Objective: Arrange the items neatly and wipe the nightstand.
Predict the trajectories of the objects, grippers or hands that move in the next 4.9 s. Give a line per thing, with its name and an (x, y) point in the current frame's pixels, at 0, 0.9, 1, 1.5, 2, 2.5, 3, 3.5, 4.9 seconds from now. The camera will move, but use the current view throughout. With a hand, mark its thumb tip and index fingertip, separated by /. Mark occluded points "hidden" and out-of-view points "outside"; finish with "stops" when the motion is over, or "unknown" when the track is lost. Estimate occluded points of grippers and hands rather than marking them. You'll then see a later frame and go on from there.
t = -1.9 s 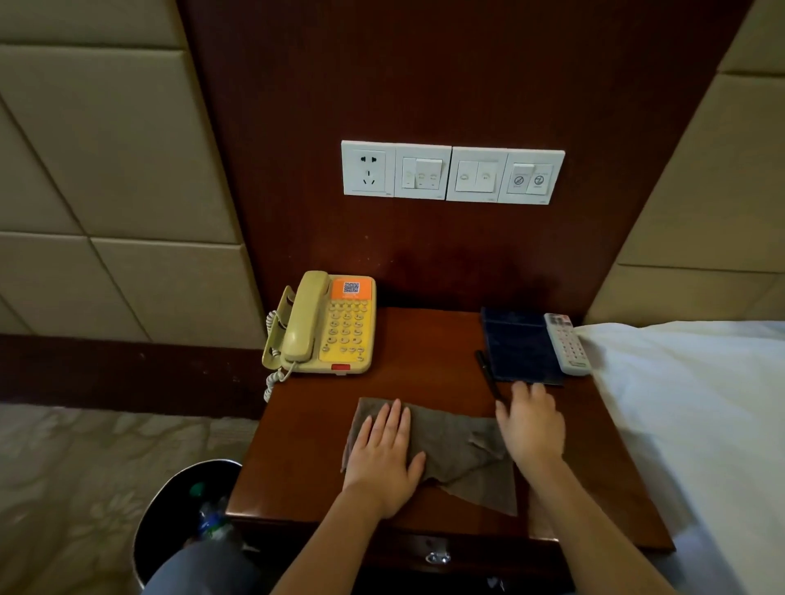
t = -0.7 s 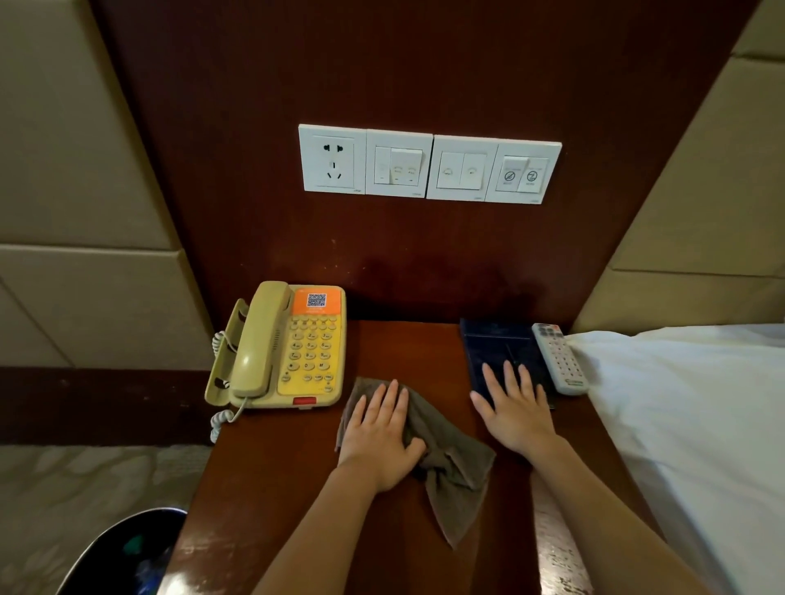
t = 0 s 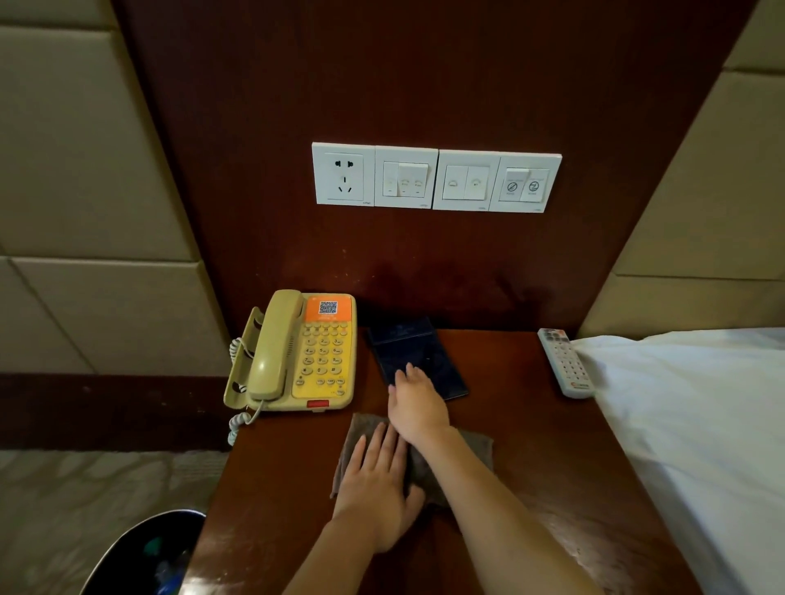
gray-brown cleaning cloth: (411, 461) (413, 474) (410, 474) (407, 469) (500, 494) (507, 398) (505, 349) (537, 357) (527, 464)
black pen: hidden (434, 359) (425, 360) (383, 365) stops
dark blue notepad holder: (417, 361) (391, 362) stops
white remote control: (565, 363) (565, 363) (565, 363) (565, 363) (569, 364) (560, 361) (577, 335) (568, 329) (448, 354)
left hand: (419, 473)/(405, 420) (422, 480)/(410, 424) (423, 481)/(409, 424) (423, 485)/(413, 422) (545, 527)/(495, 447) (532, 407)/(499, 362) (507, 346)/(499, 320) (537, 355)/(525, 329) (428, 416)/(409, 375)
right hand: (391, 383)/(400, 365) (408, 392)/(405, 363) (387, 387)/(383, 362) (395, 393)/(392, 377) (554, 400)/(559, 379) (551, 372)/(570, 347) (587, 356)/(591, 332) (580, 351)/(583, 327) (437, 371)/(452, 355)

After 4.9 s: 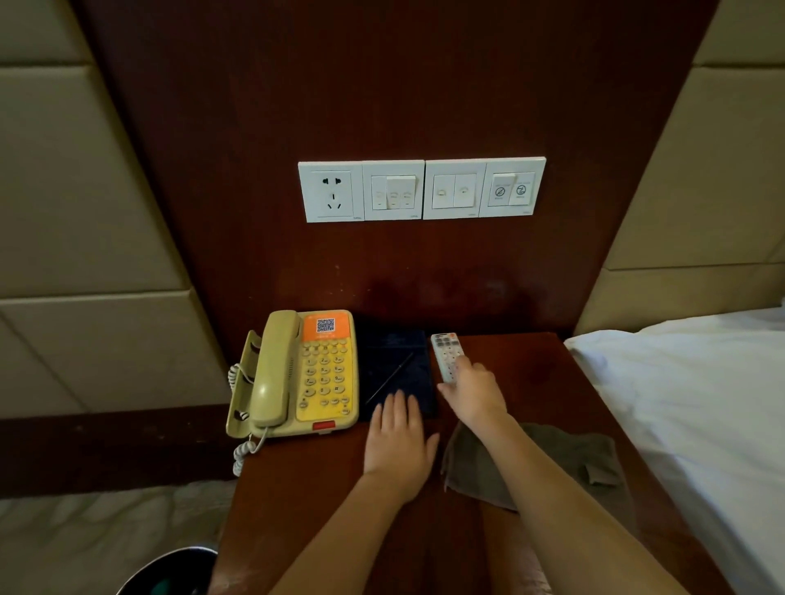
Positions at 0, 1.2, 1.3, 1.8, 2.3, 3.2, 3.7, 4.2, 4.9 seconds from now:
gray-brown cleaning cloth: (540, 469) (531, 462) (532, 466) (538, 399) (517, 345) (598, 491) (606, 510) (615, 541) (357, 546)
left hand: (436, 427)/(413, 387) (524, 470)/(515, 425) (537, 482)/(525, 438) (546, 407)/(529, 375) (522, 346)/(510, 325) (620, 516)/(602, 466) (640, 545)/(619, 488) (644, 579)/(624, 516) (350, 564)/(345, 511)
right hand: (441, 381)/(454, 363) (528, 457)/(515, 430) (547, 475)/(534, 474) (548, 400)/(542, 377) (525, 345)/(523, 326) (629, 512)/(629, 468) (639, 539)/(643, 494) (665, 589)/(661, 527) (359, 556)/(374, 497)

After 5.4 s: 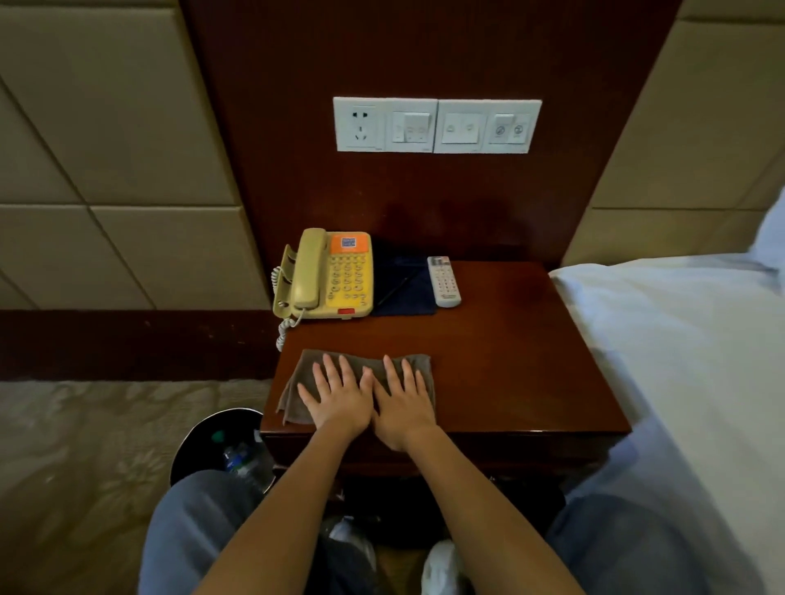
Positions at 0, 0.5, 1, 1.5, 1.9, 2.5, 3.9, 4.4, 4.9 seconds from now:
gray-brown cleaning cloth: (356, 386) (435, 383) (385, 376) (298, 381) (302, 374) (278, 423) (289, 424) (422, 422) (265, 410)
left hand: (366, 371)/(341, 355) (470, 358)/(425, 341) (435, 377)/(403, 344) (321, 379)/(291, 352) (320, 358)/(288, 362) (297, 407)/(289, 406) (302, 400)/(263, 436) (428, 397)/(409, 444) (271, 395)/(258, 418)
right hand: (366, 405)/(369, 366) (515, 397)/(521, 372) (481, 391)/(485, 365) (334, 411)/(325, 392) (392, 384)/(384, 358) (334, 409)/(325, 384) (347, 395)/(343, 369) (467, 389)/(462, 375) (470, 403)/(465, 387)

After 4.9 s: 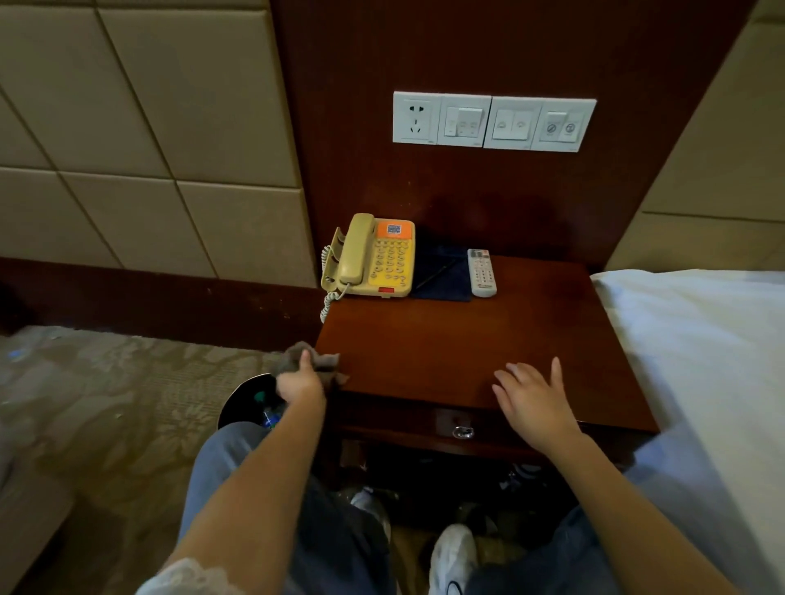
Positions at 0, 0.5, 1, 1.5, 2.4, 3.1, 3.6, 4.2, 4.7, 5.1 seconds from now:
gray-brown cleaning cloth: (307, 368) (414, 375) (515, 383) (498, 377) (473, 401) (617, 412) (465, 396) (598, 403) (612, 401) (611, 405)
left hand: (314, 355)/(300, 376) (457, 379)/(435, 344) (561, 434)/(534, 367) (453, 395)/(441, 347) (466, 385)/(460, 350) (461, 375)/(459, 344) (441, 373)/(443, 342) (489, 369)/(489, 339) (512, 368)/(515, 341) (532, 378)/(539, 357)
right hand: (495, 382)/(493, 369) (514, 364)/(510, 350) (587, 409)/(583, 393) (491, 385)/(486, 355) (474, 425)/(460, 377) (624, 433)/(622, 377) (473, 415)/(455, 366) (580, 437)/(602, 366) (598, 390)/(617, 367) (623, 381)/(631, 401)

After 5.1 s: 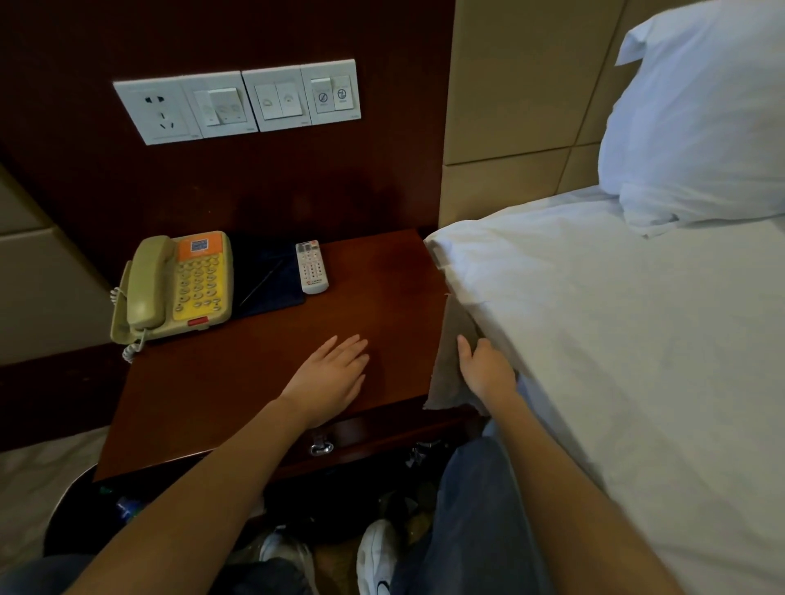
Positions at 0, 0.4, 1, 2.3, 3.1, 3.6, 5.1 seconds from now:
gray-brown cleaning cloth: (459, 361) (457, 373) (463, 394) (464, 388) (392, 395) (327, 406) (153, 452)
left hand: (367, 369)/(374, 342) (366, 372)/(373, 347) (349, 387)/(359, 366) (265, 380)/(277, 354) (216, 403)/(222, 372) (211, 401)/(212, 375) (159, 421)/(132, 403)
right hand: (460, 336)/(476, 350) (458, 367)/(496, 355) (476, 353)/(504, 377) (444, 365)/(485, 391) (340, 380)/(401, 381) (268, 405)/(330, 378) (232, 407)/(224, 386)

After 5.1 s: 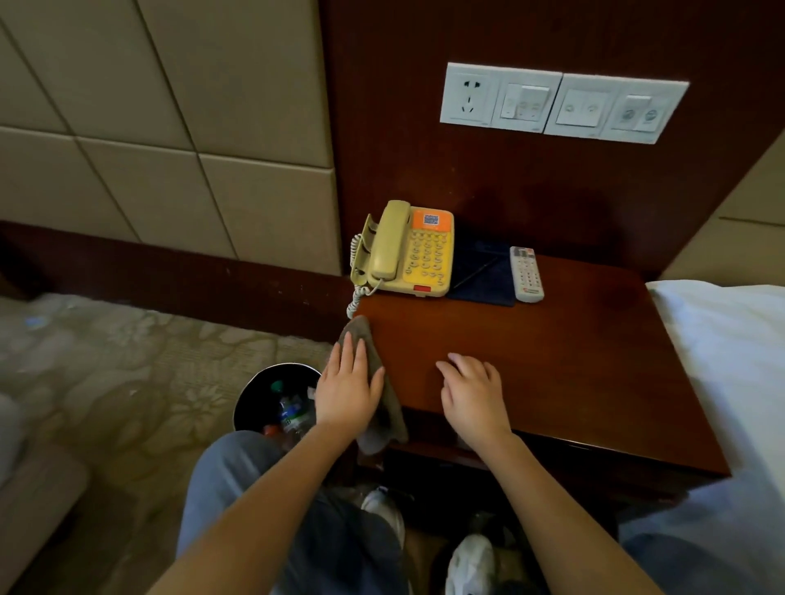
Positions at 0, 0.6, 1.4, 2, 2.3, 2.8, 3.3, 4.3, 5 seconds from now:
gray-brown cleaning cloth: (368, 386) (368, 371) (346, 397) (473, 435) (435, 425) (363, 398) (536, 394) (385, 387) (594, 415)
left hand: (385, 364)/(360, 338) (383, 325)/(363, 333) (367, 372)/(318, 399) (497, 401)/(478, 430) (439, 380)/(396, 423) (397, 368)/(348, 350) (604, 431)/(572, 377) (425, 413)/(406, 347) (624, 466)/(643, 401)
right hand: (445, 380)/(437, 357) (450, 359)/(442, 339) (488, 381)/(480, 361) (568, 405)/(557, 383) (590, 423)/(577, 402) (570, 412)/(559, 391) (626, 420)/(615, 400) (520, 396)/(513, 364) (676, 424)/(675, 402)

